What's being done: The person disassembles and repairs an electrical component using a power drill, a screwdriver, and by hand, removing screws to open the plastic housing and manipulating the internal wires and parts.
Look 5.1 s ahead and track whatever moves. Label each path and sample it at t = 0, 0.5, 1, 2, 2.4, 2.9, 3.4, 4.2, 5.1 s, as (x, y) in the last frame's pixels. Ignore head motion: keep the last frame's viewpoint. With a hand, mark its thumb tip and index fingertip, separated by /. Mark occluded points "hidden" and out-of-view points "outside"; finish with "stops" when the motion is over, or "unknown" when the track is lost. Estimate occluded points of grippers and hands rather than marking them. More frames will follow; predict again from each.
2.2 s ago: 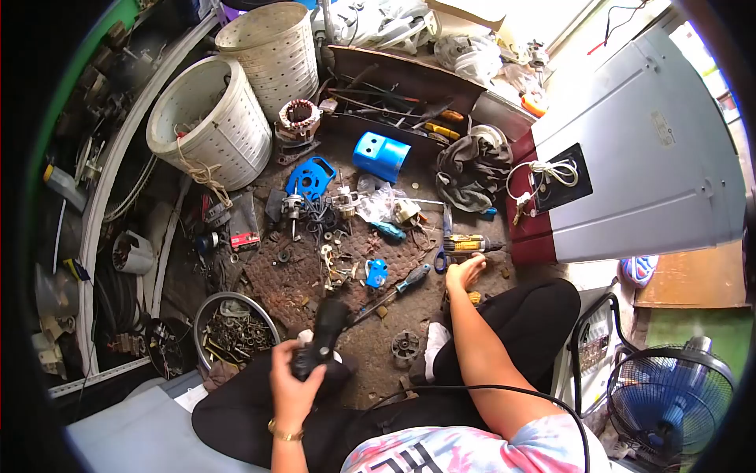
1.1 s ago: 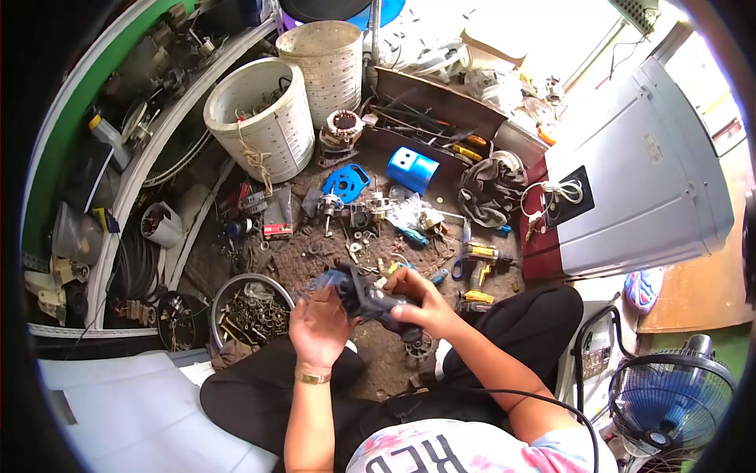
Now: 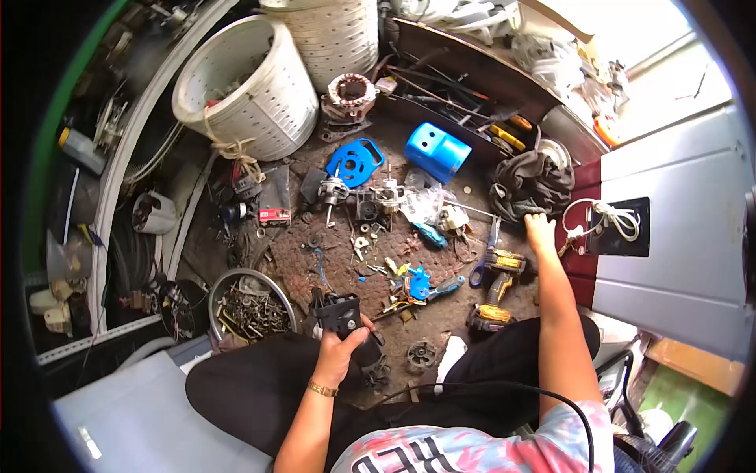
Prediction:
black plastic housing: (347, 328) (332, 358) (323, 338) (291, 364) (293, 364) (287, 366) (290, 361) (341, 431) (345, 428)
long blue-handled screwdriver: (488, 214) (488, 214) (500, 217) (337, 472) outside (346, 468) (368, 434) (448, 328) (448, 328)
black cord with blue wire end: (318, 266) (311, 297) (279, 293) (250, 327) (252, 327) (248, 327) (259, 322) hidden hidden
left hand: (366, 329)/(363, 318) (309, 347)/(328, 315) (271, 320)/(312, 301) (251, 343)/(282, 328) (251, 344)/(283, 326) (252, 347)/(279, 330) (246, 333)/(287, 330) (331, 405)/(358, 390) (356, 436)/(340, 426)
right hand: (530, 227)/(530, 216) (528, 235)/(531, 227) (533, 234)/(538, 224) outside outside outside (487, 470)/(482, 442) (324, 427)/(334, 410) (324, 406)/(349, 405)

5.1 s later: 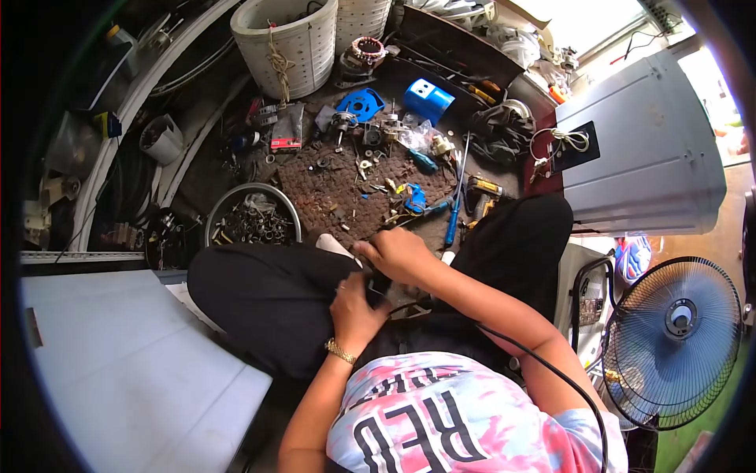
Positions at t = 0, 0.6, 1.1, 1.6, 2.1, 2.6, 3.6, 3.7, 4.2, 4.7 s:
black plastic housing: (376, 285) (356, 292) (355, 270) (344, 253) (347, 278) (373, 306) (373, 301) (362, 292) (402, 305) (381, 304)
black cord with blue wire end: hidden hidden hidden (370, 238) (365, 240) (347, 187) (452, 179) (395, 221) (364, 235) (374, 285)
left hand: (386, 299)/(370, 282) (353, 306)/(342, 297) (361, 275)/(343, 267) (363, 264)/(332, 237) (364, 284)/(331, 251) (396, 335)/(381, 273) (368, 281)/(377, 255) (356, 267)/(360, 233) (414, 304)/(417, 287) (400, 294)/(404, 288)
right hand: (359, 246)/(379, 256) (343, 267)/(354, 271) (344, 234)/(349, 233) (374, 260)/(369, 237) (366, 254)/(373, 272) (366, 184)/(355, 232) (455, 139)/(446, 140) (441, 200)/(438, 196) (352, 237)/(359, 226) (403, 289)/(383, 273)

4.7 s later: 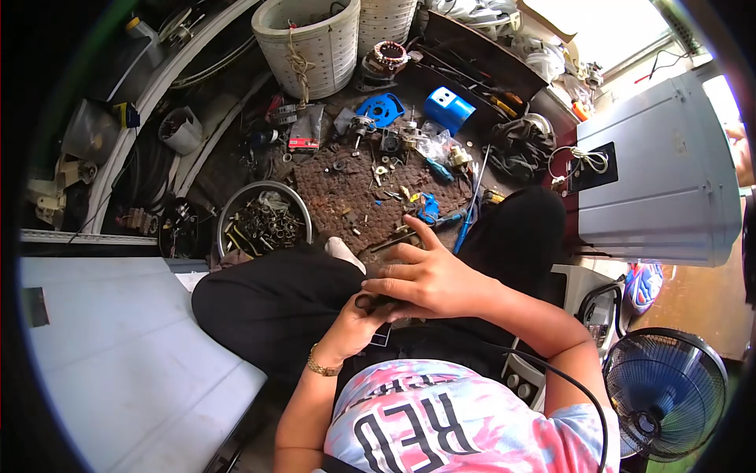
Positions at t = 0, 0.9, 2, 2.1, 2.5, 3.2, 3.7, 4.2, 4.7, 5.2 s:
black plastic housing: (377, 317) (371, 319) (370, 305) (372, 304) (375, 318) (379, 318) (379, 330) (379, 327) (326, 296) (304, 305)
black cord with blue wire end: (369, 300) (376, 300) (387, 299) (390, 299) (379, 291) (379, 281) (382, 270) (377, 265) (256, 248) (214, 260)
left hand: (396, 309)/(401, 304) (372, 325)/(373, 311) (363, 303)/(363, 293) (365, 302)/(365, 294) (368, 305)/(374, 289) (373, 302)/(386, 297) (369, 308)/(382, 314) (382, 321)/(383, 311) (268, 282)/(302, 253) (234, 291)/(254, 237)
right hand: (398, 307)/(378, 290) (384, 300)/(380, 298) (386, 312)/(395, 297) (388, 310)/(394, 296) (380, 307)/(391, 309) (386, 246)/(393, 272) (384, 191)/(396, 220) (376, 182)/(386, 203) (351, 276)/(334, 286) (349, 286)/(362, 294)

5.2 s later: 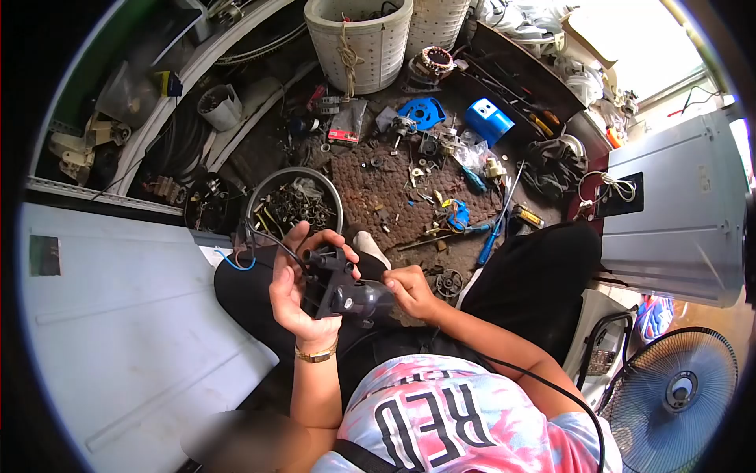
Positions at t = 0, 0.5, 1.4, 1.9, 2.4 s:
black plastic housing: (344, 290) (336, 289) (358, 275) (420, 301) (414, 284)
black cord with blue wire end: (257, 234) (245, 254) (294, 265) (420, 255) (419, 248)
left hand: (274, 267)/(302, 217) (339, 292)/(287, 240) (369, 271)/(319, 225) (442, 291)/(432, 256) (419, 300)/(411, 266)
right hand: (382, 279)/(392, 288) (375, 286)/(365, 289) (394, 282)/(392, 281) (425, 283)/(418, 271) (409, 237)/(406, 240)

